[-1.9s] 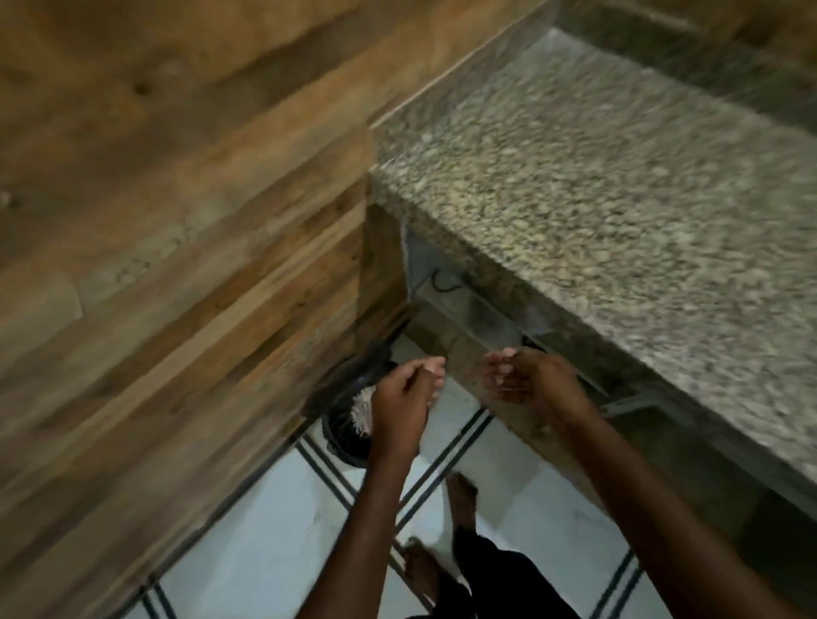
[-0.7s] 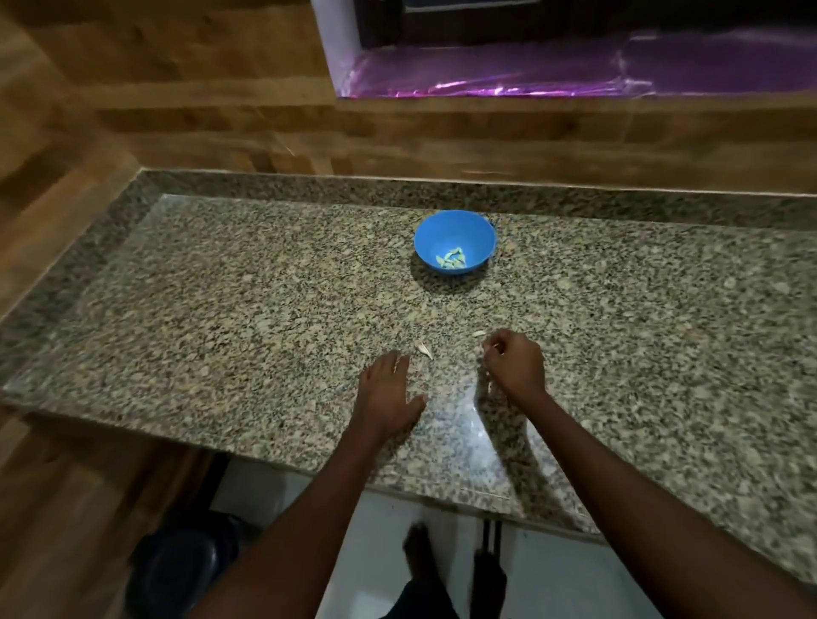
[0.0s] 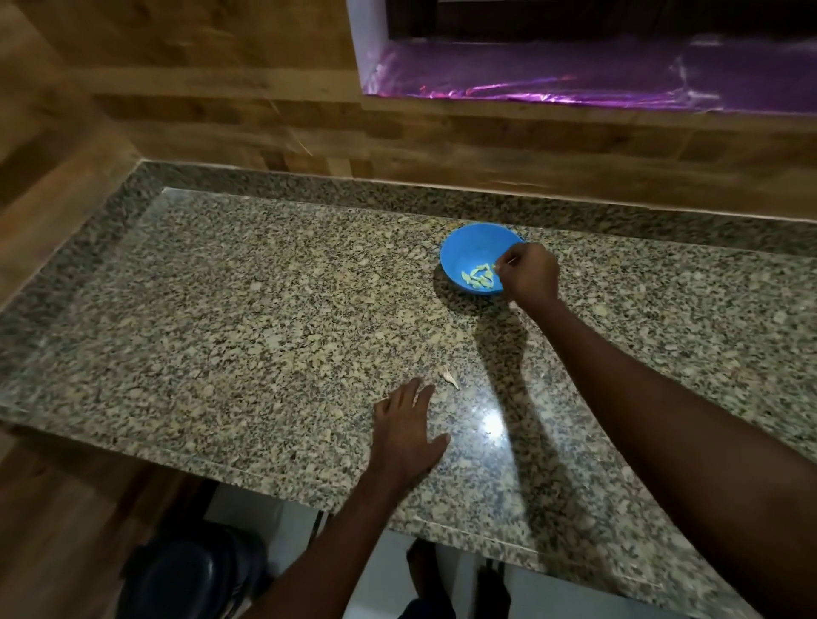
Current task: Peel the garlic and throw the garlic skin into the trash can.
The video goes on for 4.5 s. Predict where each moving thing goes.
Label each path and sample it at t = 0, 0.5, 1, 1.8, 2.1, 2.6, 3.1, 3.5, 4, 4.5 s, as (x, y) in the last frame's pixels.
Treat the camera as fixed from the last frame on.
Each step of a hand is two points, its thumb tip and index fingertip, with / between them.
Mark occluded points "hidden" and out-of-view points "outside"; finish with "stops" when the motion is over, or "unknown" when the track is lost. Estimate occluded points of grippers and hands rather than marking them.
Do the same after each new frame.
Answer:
garlic clove: (449, 378) (449, 378) (446, 388) (483, 377) (481, 373) (512, 380) (519, 382) (525, 383) (533, 384) (537, 383)
left hand: (449, 431)/(431, 381) (448, 431)/(429, 382) (427, 390)/(425, 374) (483, 384)/(475, 380) (475, 375)/(473, 375) (438, 358)/(442, 346) (474, 408)/(471, 381) (478, 412)/(472, 370) (503, 390)/(503, 385) (534, 386)/(533, 381)
right hand: (502, 265)/(500, 270) (472, 377)/(474, 380) (463, 396)/(465, 395) (480, 378)/(486, 382) (488, 374)/(486, 369) (503, 388)/(500, 389) (515, 372)/(515, 368) (514, 368)/(517, 357) (529, 397)/(529, 397) (548, 392)/(555, 393)

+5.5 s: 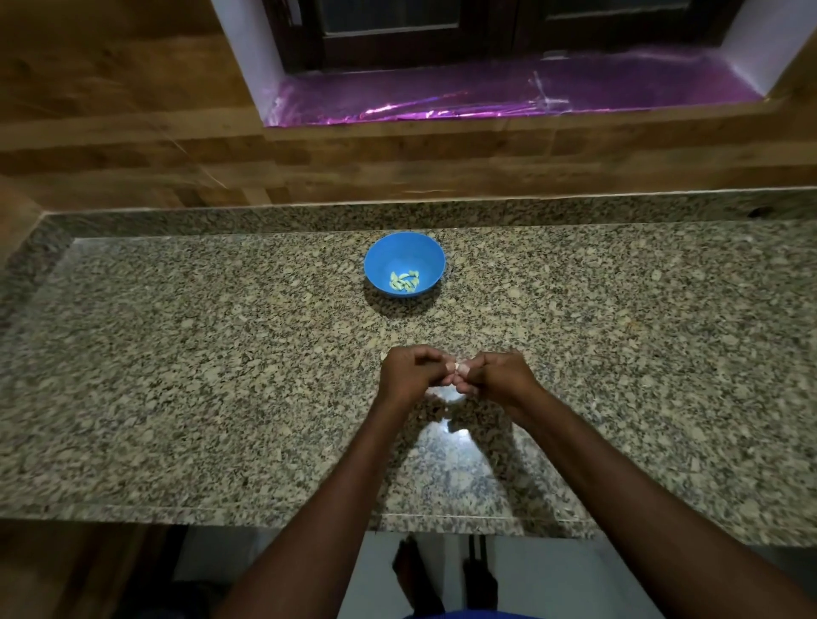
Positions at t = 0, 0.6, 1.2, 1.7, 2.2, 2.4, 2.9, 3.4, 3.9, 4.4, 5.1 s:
garlic clove: (457, 368) (453, 365) (448, 364) (445, 379) (443, 383) (443, 389) (439, 393) (438, 398) (443, 392) stops
left hand: (452, 369)/(452, 363) (447, 367)/(446, 367) (442, 371)/(441, 359) (435, 388)/(440, 385) (434, 388)/(437, 380) (431, 395)/(435, 385) (429, 400)/(433, 391) (431, 394)/(431, 397) (436, 395)/(436, 390) (443, 389)/(444, 383) (438, 375)/(438, 385)
right hand: (460, 373)/(464, 374) (466, 363)/(464, 368) (453, 367)/(453, 377) (452, 383)/(457, 387) (452, 393)/(445, 395) (451, 396)/(445, 402) (443, 388)/(445, 409) (442, 402)/(445, 406) (448, 402)/(441, 403) (455, 398)/(450, 404) (451, 391)/(454, 398)

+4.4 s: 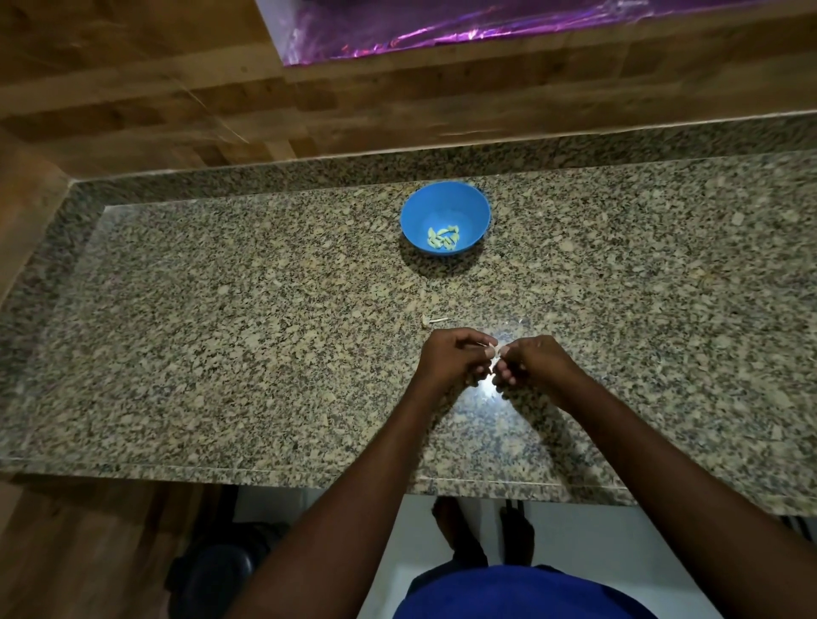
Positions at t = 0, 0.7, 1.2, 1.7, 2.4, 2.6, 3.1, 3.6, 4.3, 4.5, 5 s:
garlic clove: (495, 354) (492, 352) hidden hidden (503, 305) stops
left hand: (493, 354)/(494, 347) (486, 338)/(487, 349) (483, 321)/(486, 321) (464, 318)/(475, 312) (468, 367)/(466, 337) (471, 377)/(476, 350) (513, 376)/(518, 361) (489, 388)/(500, 371) (490, 385)/(504, 373) (475, 393)/(474, 367) (469, 426)/(485, 376)
right hand: (505, 362)/(500, 368) (500, 355)/(504, 362) (512, 346)/(505, 357) (541, 343)/(524, 337) (529, 354)/(532, 328) (504, 379)/(494, 355) (563, 334)/(548, 349) (593, 328)/(550, 345) (611, 334)/(561, 356) (580, 353)/(564, 350) (546, 387)/(541, 369)

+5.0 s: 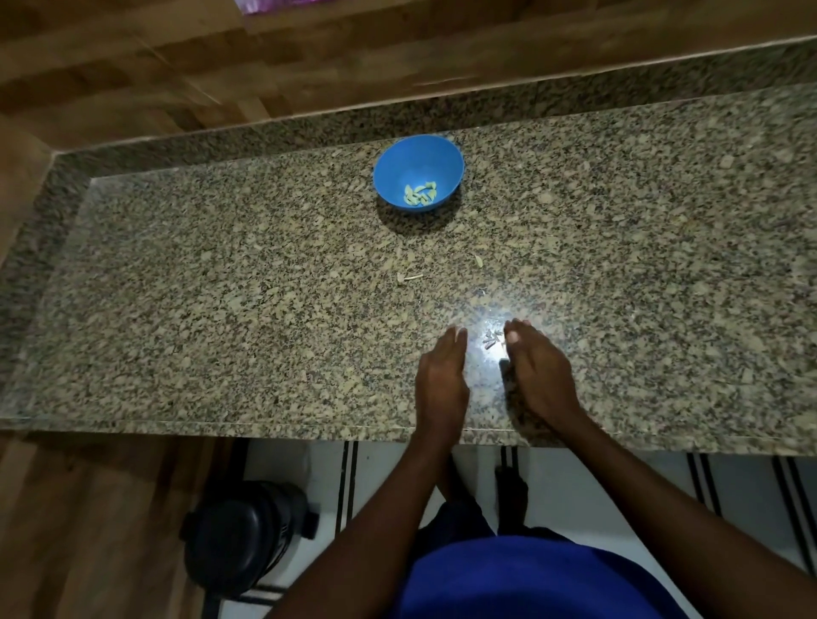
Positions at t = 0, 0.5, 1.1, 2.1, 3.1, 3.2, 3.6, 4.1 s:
bunch of garlic skins: (494, 340) (475, 345) (508, 330) (521, 372) (529, 382) (527, 380) (524, 363) (544, 399)
thin garlic stalk: (411, 278) (411, 278) (411, 278) (411, 278) (482, 336) (489, 342) (520, 366) (541, 403)
left hand: (441, 378)/(456, 330) (413, 358)/(422, 342) (396, 344)/(409, 337) (467, 302)/(478, 287) (448, 363)/(451, 358) (451, 356)/(451, 349) (453, 339)/(461, 334) (494, 381)/(509, 357)
right hand: (512, 336)/(512, 322) (497, 362)/(493, 359) (504, 325)/(504, 319) (517, 338)/(482, 360) (531, 357)/(496, 375) (531, 357)/(496, 373) (525, 354)/(490, 359) (543, 378)/(504, 404)

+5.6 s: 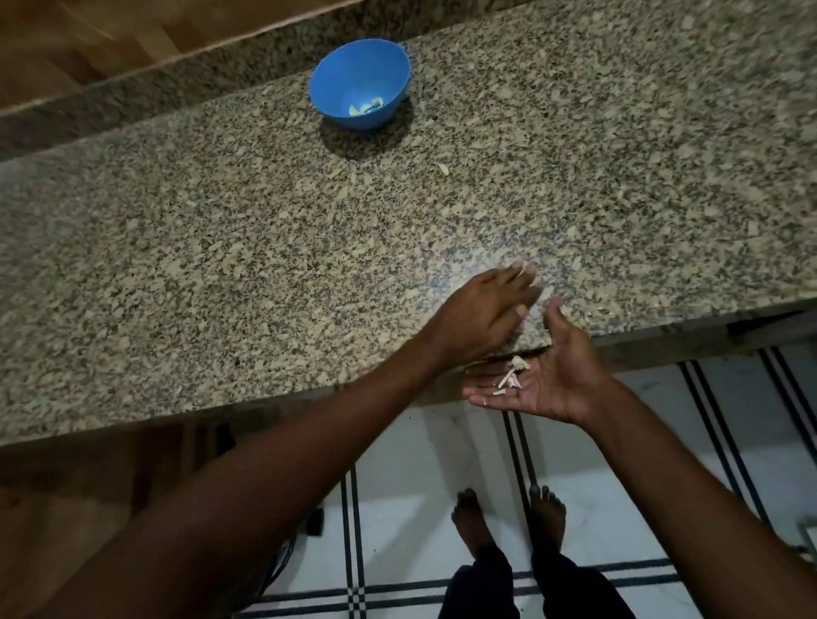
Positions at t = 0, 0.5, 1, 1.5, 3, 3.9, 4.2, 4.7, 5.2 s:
left hand: (521, 308)/(532, 292) (512, 353)/(522, 340) (493, 348)/(488, 335) (497, 348)/(514, 345) (499, 361)/(469, 321) (444, 359)/(461, 351) (469, 342)/(494, 339) (463, 348)/(478, 338) (475, 377)/(480, 344)
right hand: (543, 290)/(472, 362) (548, 293)/(478, 340) (544, 295)/(478, 350) (531, 301)/(480, 348) (526, 304)/(477, 355) (524, 307)/(473, 363) (524, 308)/(475, 367) (524, 308)/(474, 369) (526, 308)/(475, 359)

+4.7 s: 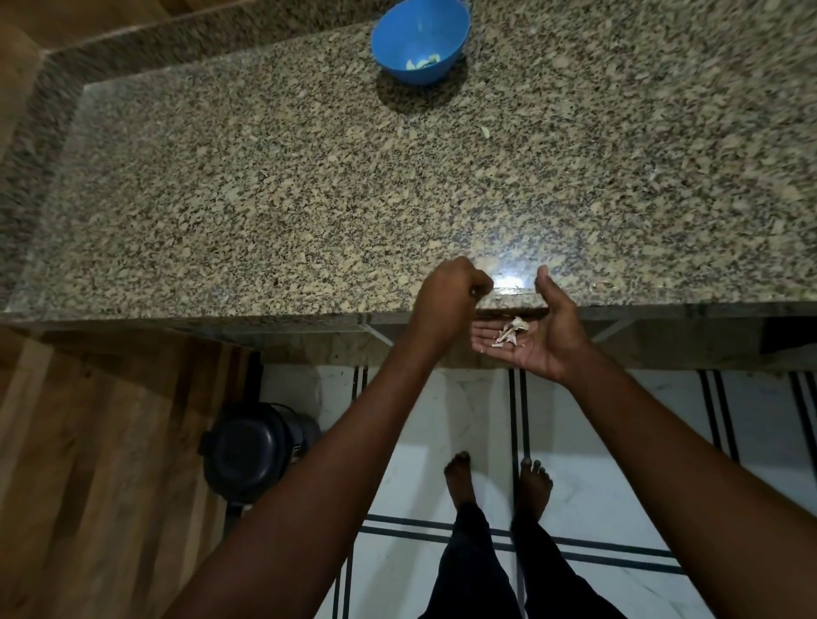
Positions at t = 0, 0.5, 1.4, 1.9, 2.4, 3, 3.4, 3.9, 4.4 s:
bunch of garlic skins: (511, 332) (510, 332) (510, 332) (515, 331) (515, 330) (510, 331) (514, 329) (396, 368) (168, 453)
left hand: (470, 298)/(486, 291) (474, 320)/(485, 295) (478, 307)/(490, 303) (506, 303)/(498, 269) (493, 295)/(499, 280) (479, 335)/(494, 315) (420, 351)/(437, 348) (292, 367)/(318, 358) (52, 499)/(73, 477)
right hand: (532, 268)/(478, 319) (533, 269)/(481, 311) (530, 270)/(484, 308) (543, 267)/(488, 303) (550, 264)/(486, 306) (544, 267)/(482, 317) (509, 292)/(472, 329) (369, 358)/(349, 365) (148, 442)/(135, 467)

